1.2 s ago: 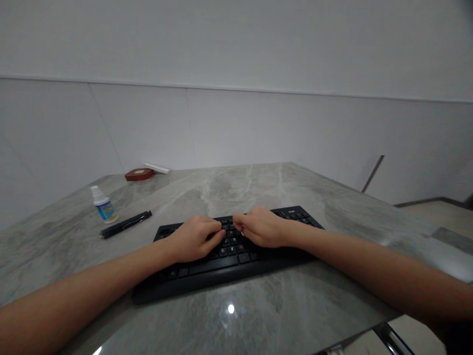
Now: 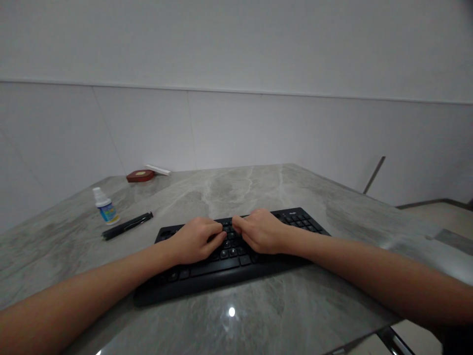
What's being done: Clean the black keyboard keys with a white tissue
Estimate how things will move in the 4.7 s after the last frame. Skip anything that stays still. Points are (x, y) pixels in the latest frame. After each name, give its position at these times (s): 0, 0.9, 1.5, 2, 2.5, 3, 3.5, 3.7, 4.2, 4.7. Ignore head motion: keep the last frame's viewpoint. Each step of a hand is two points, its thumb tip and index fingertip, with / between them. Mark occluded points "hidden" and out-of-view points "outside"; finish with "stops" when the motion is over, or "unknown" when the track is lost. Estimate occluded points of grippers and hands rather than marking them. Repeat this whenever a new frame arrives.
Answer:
white tissue: hidden (249, 219) (249, 223) (249, 225) (256, 214) (251, 228) (251, 226) (251, 225) (253, 232) (253, 218)
left hand: (226, 233)/(216, 244) (226, 233)/(215, 244) (226, 233)/(216, 244) (226, 233)/(216, 244) (226, 233)/(215, 245) (226, 233)/(216, 244) (226, 233)/(216, 244) (226, 233)/(216, 244) (226, 233)/(216, 244) (226, 236)/(229, 238)
right hand: (243, 228)/(237, 227) (246, 218)/(247, 215) (245, 221)/(243, 217) (246, 222)/(242, 221) (252, 210)/(250, 206) (248, 225)/(244, 223) (248, 223)/(246, 223) (249, 221)/(246, 221) (251, 232)/(251, 237) (250, 214)/(248, 214)

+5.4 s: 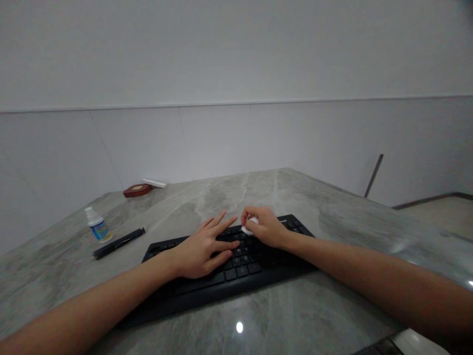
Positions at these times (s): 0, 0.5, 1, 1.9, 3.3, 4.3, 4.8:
white tissue: (249, 227) (242, 236) (242, 234) (245, 234) (245, 236) (246, 234) (243, 236)
left hand: (229, 254)/(241, 247) (228, 250)/(220, 258) (224, 247)/(221, 253) (224, 247)/(219, 254) (226, 250)/(240, 243) (226, 250)/(239, 248) (225, 251)/(238, 250)
right hand: (247, 225)/(244, 227) (239, 238)/(236, 231) (237, 237)/(233, 230) (241, 238)/(236, 230) (244, 239)/(233, 232) (245, 238)/(233, 229) (240, 238)/(230, 230)

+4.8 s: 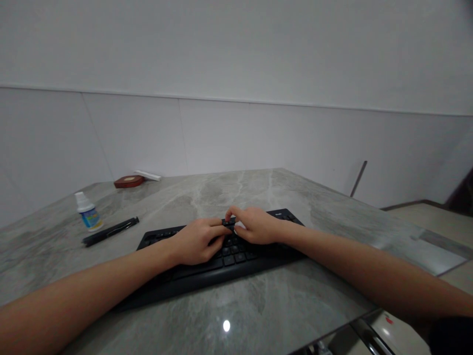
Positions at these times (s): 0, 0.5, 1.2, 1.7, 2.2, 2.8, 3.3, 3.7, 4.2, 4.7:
white tissue: (239, 226) (239, 227) (240, 226) (242, 225) (243, 223) (243, 227) (241, 226) (244, 225) (243, 225) (242, 217)
right hand: (237, 227)/(227, 220) (237, 229)/(227, 222) (237, 229)/(232, 226) (236, 229)/(235, 226) (238, 228)/(234, 224) (239, 230)/(234, 226) (238, 230)/(233, 228) (242, 230)/(236, 226) (239, 230)/(235, 229) (237, 222)/(233, 214)

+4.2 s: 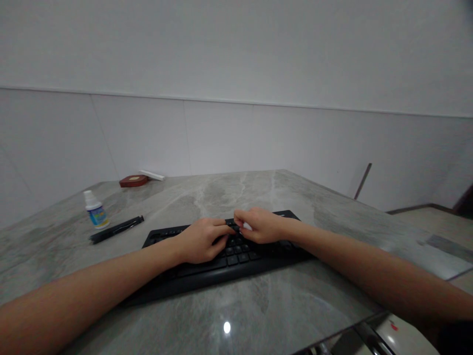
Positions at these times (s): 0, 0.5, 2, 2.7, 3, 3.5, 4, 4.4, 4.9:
white tissue: (247, 226) (246, 217) (242, 218) (238, 224) (240, 228) (247, 229) (252, 222) (249, 226) (250, 226)
left hand: (226, 238)/(239, 236) (226, 238)/(239, 235) (226, 238)/(238, 236) (226, 239)/(237, 238) (226, 239)/(237, 240) (226, 239)/(238, 237) (230, 250)/(249, 237) (228, 240)/(243, 233) (227, 239)/(239, 236)
right hand: (243, 231)/(238, 229) (240, 222)/(237, 214) (239, 219)/(235, 216) (234, 222)/(232, 218) (236, 226)/(234, 221) (240, 226)/(239, 221) (249, 223)/(244, 218) (248, 228)/(240, 223) (248, 228)/(242, 225)

